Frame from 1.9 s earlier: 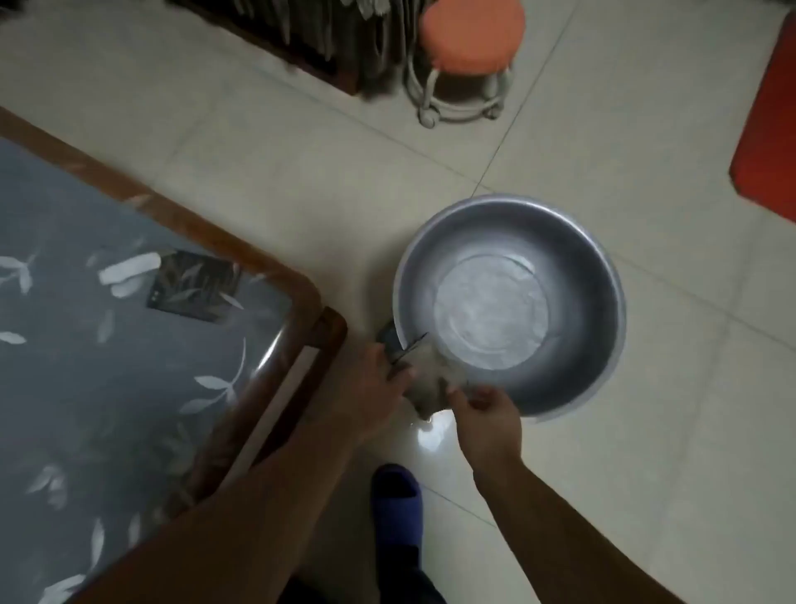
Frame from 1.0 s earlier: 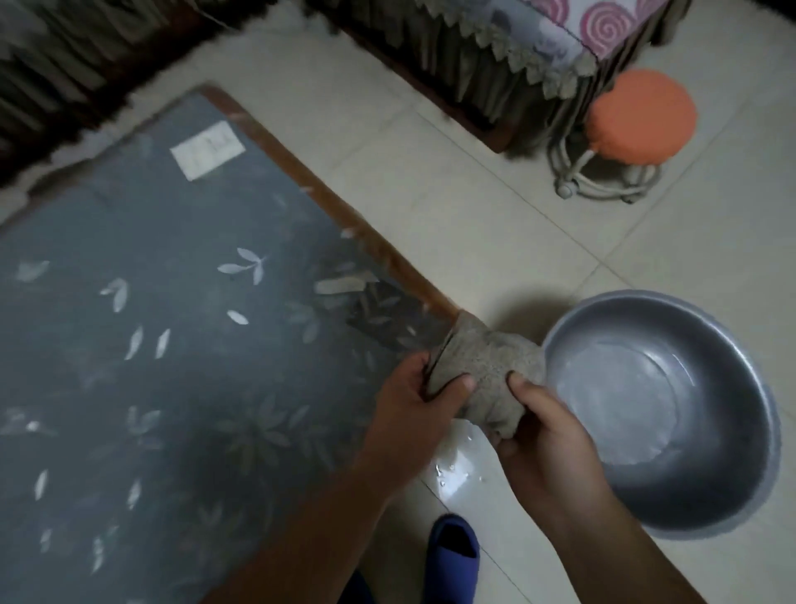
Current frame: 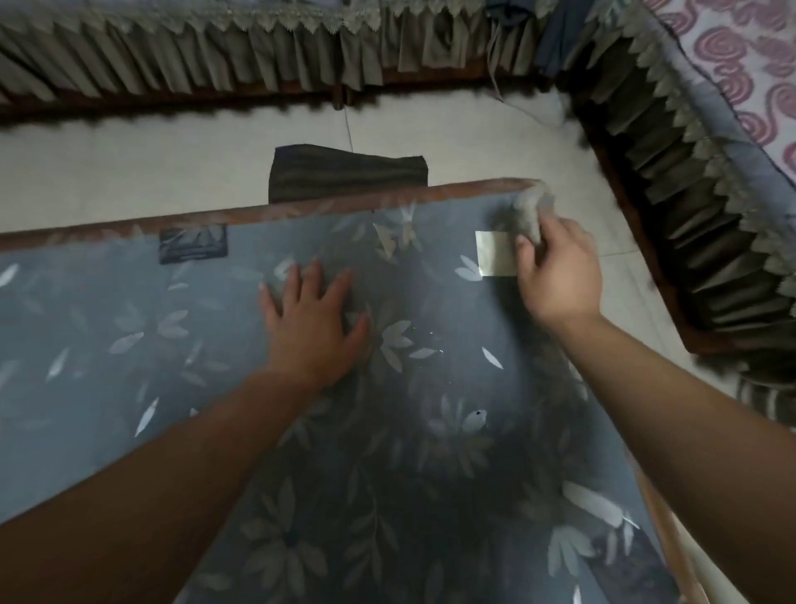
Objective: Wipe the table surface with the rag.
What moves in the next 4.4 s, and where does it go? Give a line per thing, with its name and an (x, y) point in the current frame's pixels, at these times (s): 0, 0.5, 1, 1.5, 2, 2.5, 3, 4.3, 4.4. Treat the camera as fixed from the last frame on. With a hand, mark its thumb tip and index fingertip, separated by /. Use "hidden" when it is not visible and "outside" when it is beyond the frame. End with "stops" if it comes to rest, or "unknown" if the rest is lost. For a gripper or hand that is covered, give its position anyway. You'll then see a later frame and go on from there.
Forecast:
gray rag: (535, 214) (457, 242) (425, 240) (481, 219) (502, 233) (474, 268) (440, 325) (517, 405) (493, 475)
left hand: (364, 313)/(346, 274) (384, 302)/(359, 257) (383, 303)/(359, 260) (379, 312)/(365, 272) (381, 318)/(370, 278) (374, 335)/(364, 312) (379, 400)/(375, 346) (380, 486)/(381, 423) (379, 487)/(380, 424)
right hand: (527, 241)/(530, 229) (440, 269)/(441, 232) (425, 267)/(415, 232) (473, 240)/(474, 210) (487, 247)/(499, 215) (458, 291)/(466, 255) (431, 357)/(426, 313) (507, 439)/(511, 392) (491, 520)/(485, 464)

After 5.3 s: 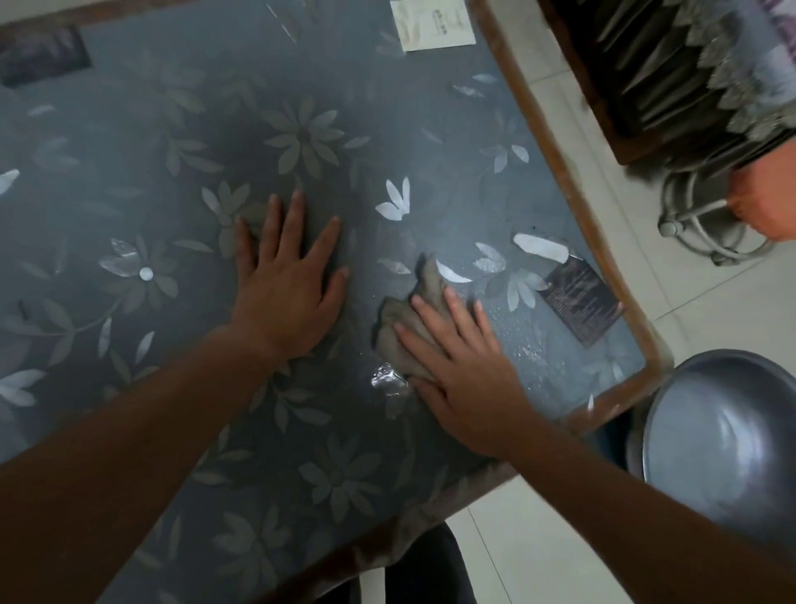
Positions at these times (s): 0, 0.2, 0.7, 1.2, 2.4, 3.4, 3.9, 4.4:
gray rag: (414, 328) (503, 246) (475, 236) (507, 312) (343, 443) (327, 225) (297, 222) (244, 302)
left hand: (342, 267)/(331, 218) (369, 292)/(363, 241) (363, 336)/(352, 288) (372, 348)/(356, 297) (277, 395)/(252, 337) (272, 397)/(242, 341) (267, 404)/(229, 341) (173, 328)/(158, 273)
right hand: (414, 371)/(400, 321) (490, 271)/(500, 227) (461, 265)/(465, 218) (492, 351)/(494, 302) (340, 488)/(332, 429) (326, 255)/(324, 209) (292, 248)/(291, 199) (251, 344)/(241, 290)

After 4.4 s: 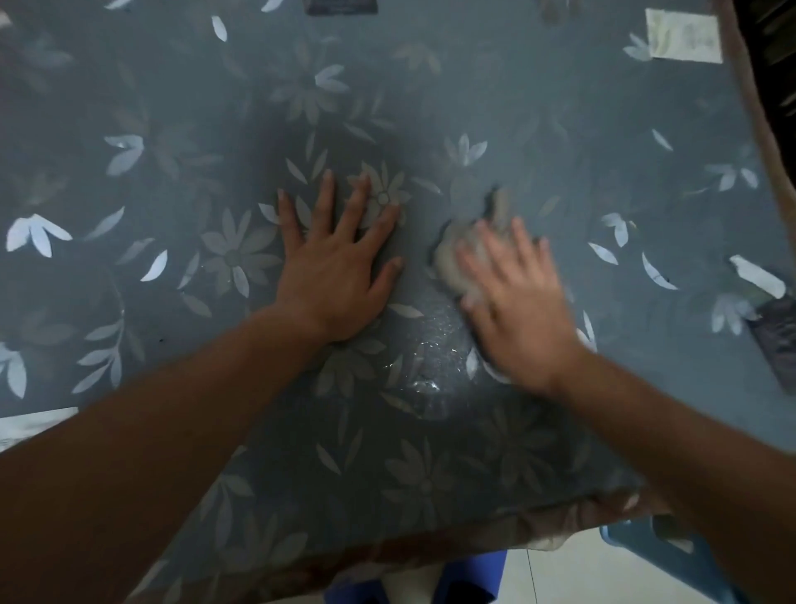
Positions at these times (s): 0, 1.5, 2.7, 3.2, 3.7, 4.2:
gray rag: (468, 249) (501, 139) outside (411, 48) (468, 38) (442, 123)
left hand: (398, 255)/(390, 204) (412, 196)/(386, 136) (407, 123)/(383, 74) (406, 126)/(363, 66) (372, 144)/(368, 79) (331, 240)/(326, 207)
right hand: (466, 289)/(462, 238) (503, 171)/(495, 133) (400, 16)/outside (431, 77)/(405, 45) (465, 68)/(460, 28) (435, 156)/(436, 113)

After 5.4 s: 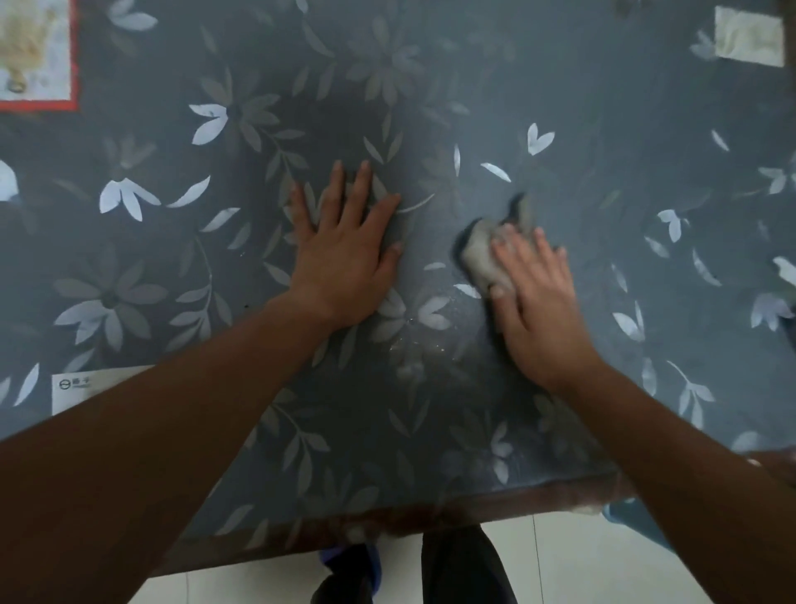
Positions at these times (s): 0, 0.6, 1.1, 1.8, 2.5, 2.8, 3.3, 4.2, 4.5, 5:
gray rag: (494, 249) (481, 269) (420, 358) (462, 346) (433, 402) (334, 421) (340, 334) (426, 206) (406, 213) (463, 143)
left hand: (395, 242)/(388, 197) (348, 327)/(351, 277) (317, 347)/(318, 297) (310, 352)/(317, 298) (289, 369)/(292, 307) (267, 382)/(274, 322) (232, 380)/(244, 322) (289, 269)/(280, 229) (297, 234)/(283, 195) (296, 220)/(283, 197)
right hand: (499, 283)/(496, 238) (471, 301)/(480, 253) (417, 397)/(419, 346) (457, 382)/(462, 328) (429, 443)/(433, 387) (326, 462)/(327, 404) (327, 364)/(337, 309) (412, 232)/(427, 185) (413, 209)/(435, 160) (460, 135)/(483, 131)

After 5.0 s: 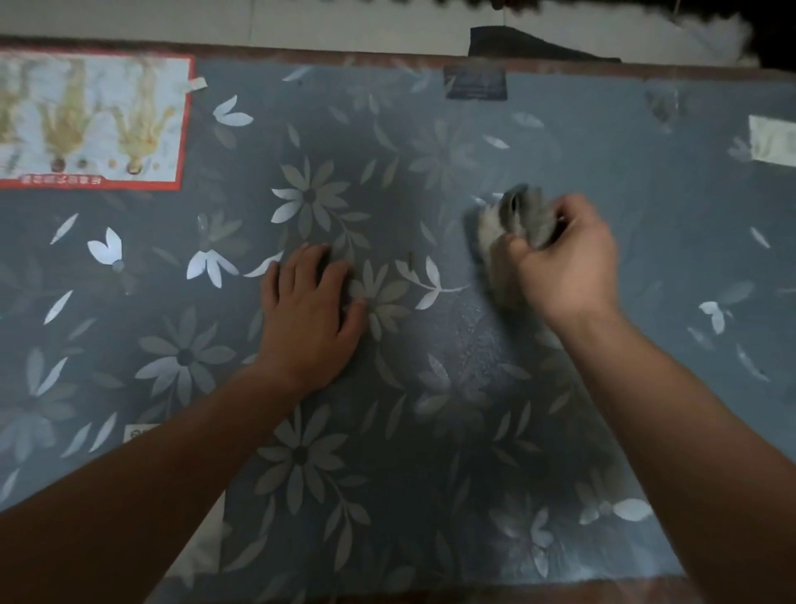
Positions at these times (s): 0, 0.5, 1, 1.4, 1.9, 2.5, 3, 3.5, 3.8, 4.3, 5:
gray rag: (515, 239) (444, 257) (402, 255) (414, 197) (366, 122) (312, 77) (336, 107) (362, 175) (377, 198) (383, 220) (334, 364)
left hand: (358, 297)/(345, 272) (362, 271)/(353, 235) (351, 251)/(341, 218) (346, 208)/(334, 163) (345, 210)/(328, 165) (343, 211)/(307, 173) (288, 241)/(269, 197) (284, 245)/(266, 197) (285, 244)/(267, 196) (284, 254)/(287, 215) (232, 387)/(247, 331)
right hand: (513, 232)/(535, 230) (435, 287)/(441, 236) (401, 291)/(391, 246) (416, 218)/(410, 177) (376, 141)/(365, 107) (318, 86)/(310, 47) (346, 125)/(334, 85) (369, 197)/(362, 155) (383, 218)/(379, 178) (387, 238)/(389, 197) (345, 391)/(344, 345)

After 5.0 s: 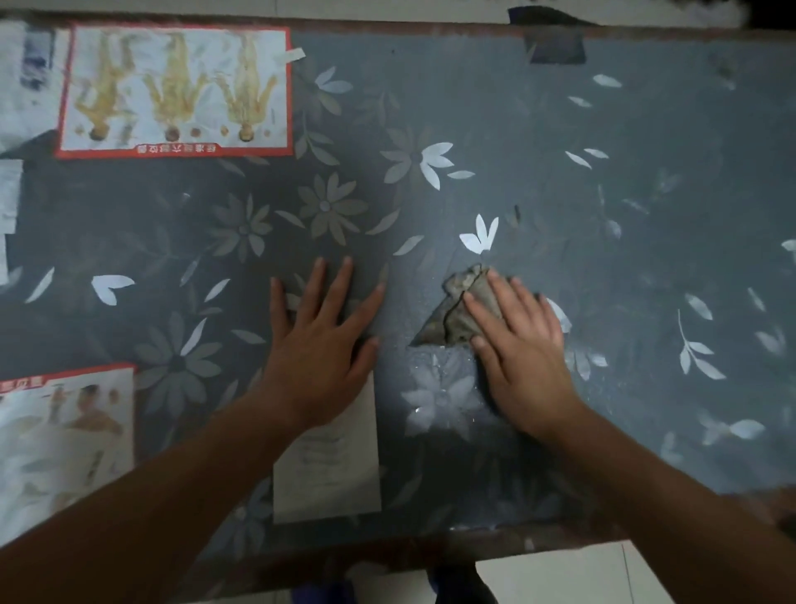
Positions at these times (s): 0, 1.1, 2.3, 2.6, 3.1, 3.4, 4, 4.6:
gray rag: (463, 311) (442, 267) (416, 450) (393, 433) (315, 346) (363, 254) (297, 192) (266, 269)
left hand: (375, 336)/(377, 285) (352, 357)/(356, 301) (367, 415)/(380, 357) (266, 377)/(270, 324) (229, 363)/(245, 317) (228, 346)/(236, 284) (209, 293)/(196, 223) (198, 280)/(200, 222)
right hand: (480, 334)/(469, 293) (433, 289)/(448, 242) (412, 496)/(404, 441) (383, 471)/(393, 412) (307, 376)/(323, 324) (355, 277)/(372, 235) (294, 211)/(307, 170) (267, 297)/(266, 249)

